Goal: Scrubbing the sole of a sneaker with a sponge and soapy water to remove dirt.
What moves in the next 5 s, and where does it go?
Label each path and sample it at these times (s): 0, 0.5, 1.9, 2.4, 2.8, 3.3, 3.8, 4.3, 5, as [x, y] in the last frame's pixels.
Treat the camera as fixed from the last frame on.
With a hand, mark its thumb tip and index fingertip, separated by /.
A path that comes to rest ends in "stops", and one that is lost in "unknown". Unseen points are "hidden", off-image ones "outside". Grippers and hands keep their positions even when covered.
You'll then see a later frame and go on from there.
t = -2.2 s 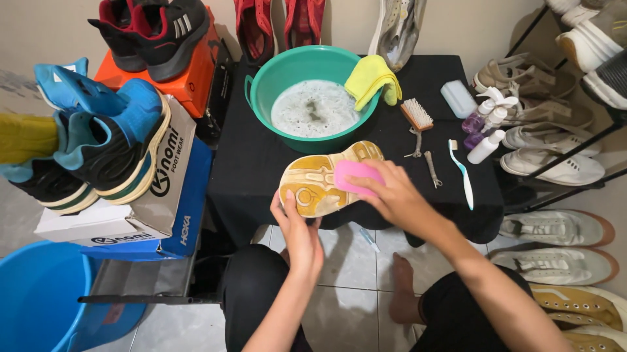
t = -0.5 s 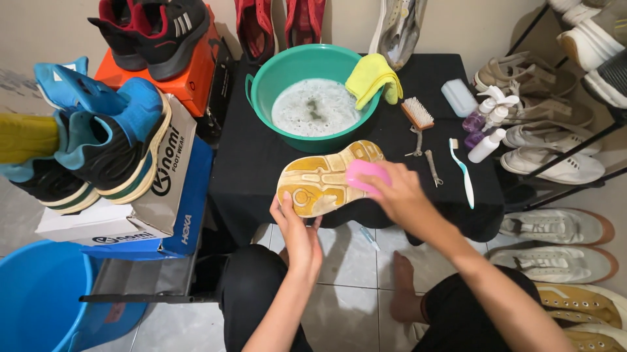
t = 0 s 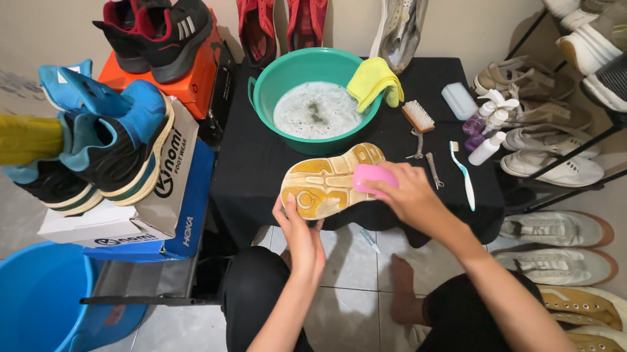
pink scrubbing sponge: [374, 179] [382, 176] [376, 150] [386, 183] [376, 145] [383, 169] [380, 165] [368, 169] [383, 162]
left hand: [289, 190]/[283, 187] [287, 189]/[283, 186] [293, 188]/[286, 183] [291, 188]/[285, 181] [297, 189]/[288, 181] [295, 193]/[286, 186] [298, 195]/[289, 188] [298, 198]/[289, 192] [289, 193]/[285, 189]
right hand: [375, 192]/[364, 182] [383, 189]/[377, 178] [376, 166]/[370, 150] [387, 199]/[381, 185] [374, 162]/[374, 148] [380, 186]/[381, 171] [380, 183]/[378, 168] [369, 187]/[364, 171] [387, 177]/[382, 161]

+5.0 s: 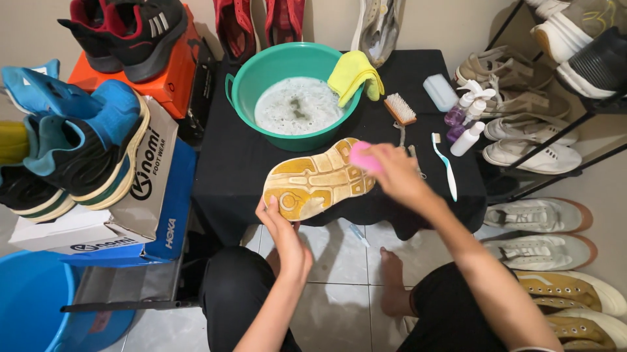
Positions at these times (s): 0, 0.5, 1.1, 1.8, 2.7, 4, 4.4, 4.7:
pink scrubbing sponge: [366, 157] [352, 164] [363, 131] [370, 137] [380, 181] [373, 156] [380, 156] [355, 172]
left hand: [270, 193]/[266, 189] [268, 193]/[265, 189] [279, 191]/[274, 184] [281, 192]/[275, 184] [279, 196]/[271, 188] [283, 196]/[275, 189] [284, 197]/[275, 191] [276, 196]/[270, 192]
right hand: [370, 172]/[365, 156] [352, 179]/[350, 161] [363, 147]/[360, 128] [370, 154]/[370, 135] [378, 199]/[380, 182] [372, 168]/[378, 149] [381, 168]/[385, 154] [355, 188]/[360, 167]

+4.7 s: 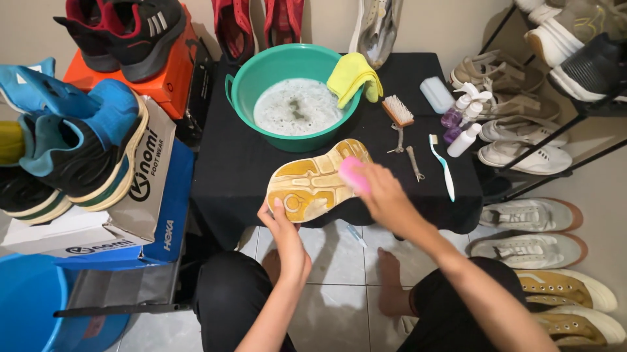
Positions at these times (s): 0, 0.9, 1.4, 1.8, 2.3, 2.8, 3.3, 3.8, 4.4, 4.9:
pink scrubbing sponge: [355, 174] [375, 163] [373, 174] [377, 173] [379, 174] [381, 164] [373, 162] [371, 165] [362, 173] [356, 173]
left hand: [275, 197]/[270, 194] [270, 194]/[268, 190] [267, 195]/[264, 193] [268, 196]/[266, 194] [265, 197]/[266, 195] [261, 196]/[264, 195] [264, 194]/[265, 191] [266, 198]/[267, 193] stops
right hand: [354, 190]/[360, 169] [374, 174]/[376, 156] [373, 188]/[377, 169] [376, 184]/[381, 166] [375, 186]/[381, 166] [377, 173]/[381, 157] [369, 173]/[369, 154] [366, 176]/[369, 157] [359, 187]/[364, 165] [348, 188]/[350, 166]

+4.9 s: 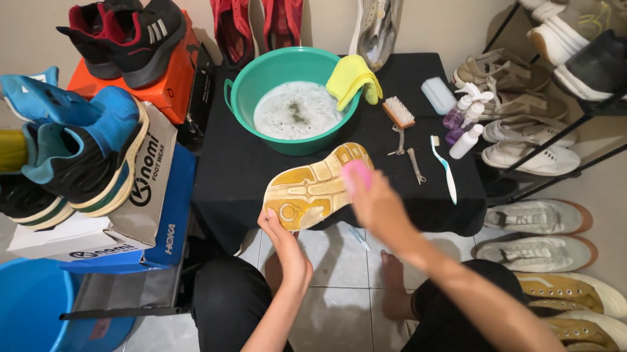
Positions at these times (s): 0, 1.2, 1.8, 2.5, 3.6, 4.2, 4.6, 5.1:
pink scrubbing sponge: [357, 176] [365, 149] [361, 149] [361, 151] [362, 153] [363, 153] [364, 158] [368, 152]
right hand: [349, 191]/[350, 169] [364, 163]/[370, 146] [359, 164]/[362, 145] [359, 166]/[362, 148] [358, 168]/[360, 149] [358, 168]/[361, 150] [361, 173]/[362, 155] [364, 168]/[369, 149]

